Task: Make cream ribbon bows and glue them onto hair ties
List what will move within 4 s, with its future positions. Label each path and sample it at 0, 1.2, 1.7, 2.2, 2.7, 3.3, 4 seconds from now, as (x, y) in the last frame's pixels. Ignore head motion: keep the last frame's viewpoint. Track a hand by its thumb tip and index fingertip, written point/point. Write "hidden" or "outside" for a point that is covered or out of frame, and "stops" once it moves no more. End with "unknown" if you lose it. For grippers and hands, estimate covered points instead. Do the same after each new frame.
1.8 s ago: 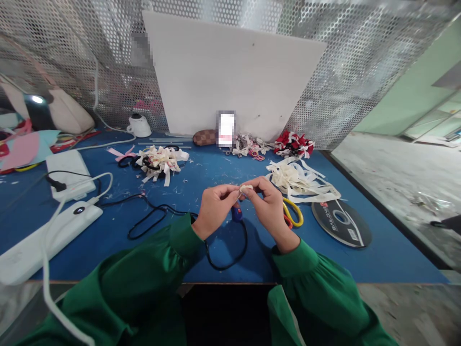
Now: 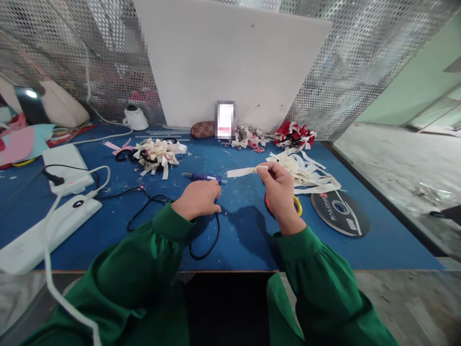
cream ribbon strip: (248, 171) (246, 178) (245, 178) (241, 182) (241, 180) (241, 184) (247, 178)
left hand: (221, 209)/(220, 201) (240, 182)/(231, 187) (236, 181)/(235, 186) (240, 182)/(243, 183) (236, 184)/(242, 184) (237, 184)/(241, 187) (238, 184)/(232, 189)
right hand: (259, 168)/(259, 170) (248, 175)/(247, 177) (246, 177)/(245, 180) (242, 180)/(240, 182) (241, 180)/(235, 176) (243, 181)/(242, 186) (247, 176)/(247, 177)

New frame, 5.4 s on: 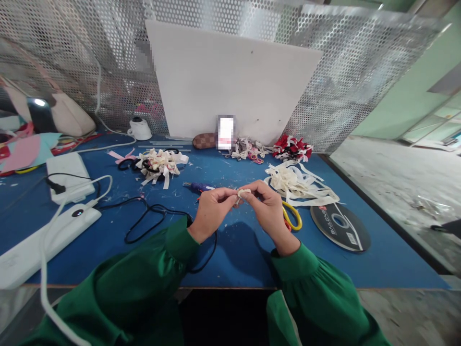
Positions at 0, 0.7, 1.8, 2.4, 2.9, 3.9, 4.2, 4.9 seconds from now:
left hand: (239, 196)/(243, 197) (239, 196)/(242, 201) (239, 195)/(242, 195) (240, 197)/(241, 201) (244, 197)/(243, 200) (246, 195)/(240, 207) (241, 191)/(235, 208) (238, 191)/(235, 208)

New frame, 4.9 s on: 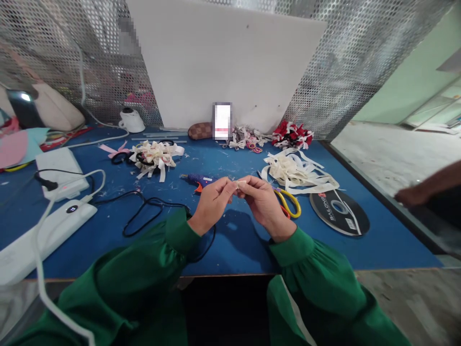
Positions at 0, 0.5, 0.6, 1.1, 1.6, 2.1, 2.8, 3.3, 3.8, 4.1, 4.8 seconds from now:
cream ribbon strip: (237, 184) (236, 187) (237, 187) (235, 186) (233, 185) (219, 178) (235, 177) (256, 201) (239, 172) (236, 180) (231, 198)
left hand: (235, 181)/(232, 198) (237, 183)/(232, 201) (238, 183)/(233, 200) (237, 183)/(234, 196) (236, 182)/(233, 197) (241, 185)/(235, 182) (226, 180)/(226, 179) (210, 171)/(211, 172) (247, 176)/(246, 180) (256, 205)/(253, 213) (252, 225)/(249, 225)
right hand: (237, 185)/(239, 188) (237, 187)/(241, 192) (237, 187)/(241, 191) (235, 186)/(240, 191) (234, 185)/(237, 192) (237, 182)/(239, 188) (284, 201)/(279, 193) (314, 240)/(307, 225) (265, 213)/(266, 201) (257, 221)/(253, 211) (258, 242)/(254, 238)

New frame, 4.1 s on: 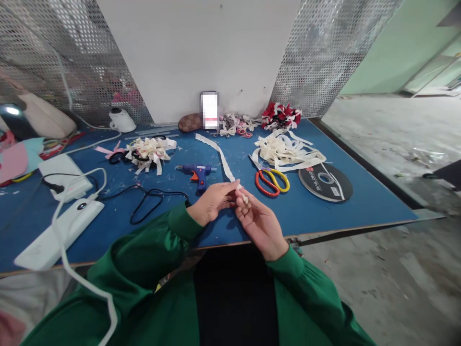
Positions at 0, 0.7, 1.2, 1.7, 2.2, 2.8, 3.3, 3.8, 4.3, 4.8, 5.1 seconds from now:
cream ribbon strip: (225, 163) (222, 180) (207, 134) (175, 149) (190, 175) (196, 171) (206, 161) (205, 159) (192, 158) stops
red and yellow scissors: (268, 178) (268, 178) (263, 177) (275, 178) (240, 158) (239, 166) (244, 158) (242, 159) (250, 172) stops
left hand: (244, 183)/(243, 191) (241, 200)/(240, 202) (191, 97)/(194, 99) (207, 147)/(204, 150) (224, 167)/(221, 171) (221, 165)/(223, 167) (240, 180)/(238, 180) (238, 179)/(235, 177) (217, 161)/(213, 162) (218, 162)/(214, 163) (221, 167)/(217, 166)
right hand: (247, 198)/(243, 189) (247, 214)/(246, 212) (275, 183)/(273, 177) (270, 186)/(272, 165) (236, 174)/(237, 166) (240, 187)/(238, 177) (243, 177)/(241, 170) (241, 179)/(241, 169) (252, 194)/(247, 180) stops

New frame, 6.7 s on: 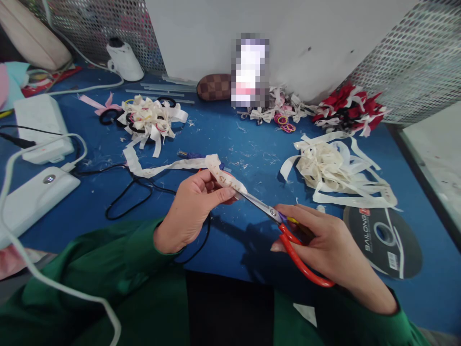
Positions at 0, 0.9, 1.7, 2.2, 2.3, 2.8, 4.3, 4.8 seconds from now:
left hand: (240, 188)/(235, 181) (243, 193)/(239, 186) (245, 197)/(240, 187) (241, 192)/(240, 185) (238, 188)/(238, 185) (242, 190)/(239, 180) (242, 191)/(240, 180) (243, 194)/(241, 182)

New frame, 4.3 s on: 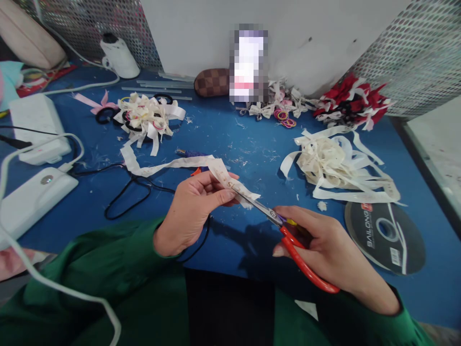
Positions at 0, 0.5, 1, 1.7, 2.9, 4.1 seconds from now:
left hand: (241, 189)/(238, 178) (242, 192)/(240, 180) (242, 193)/(241, 180) (227, 171)/(231, 170) (237, 184)/(232, 174) (244, 191)/(238, 178)

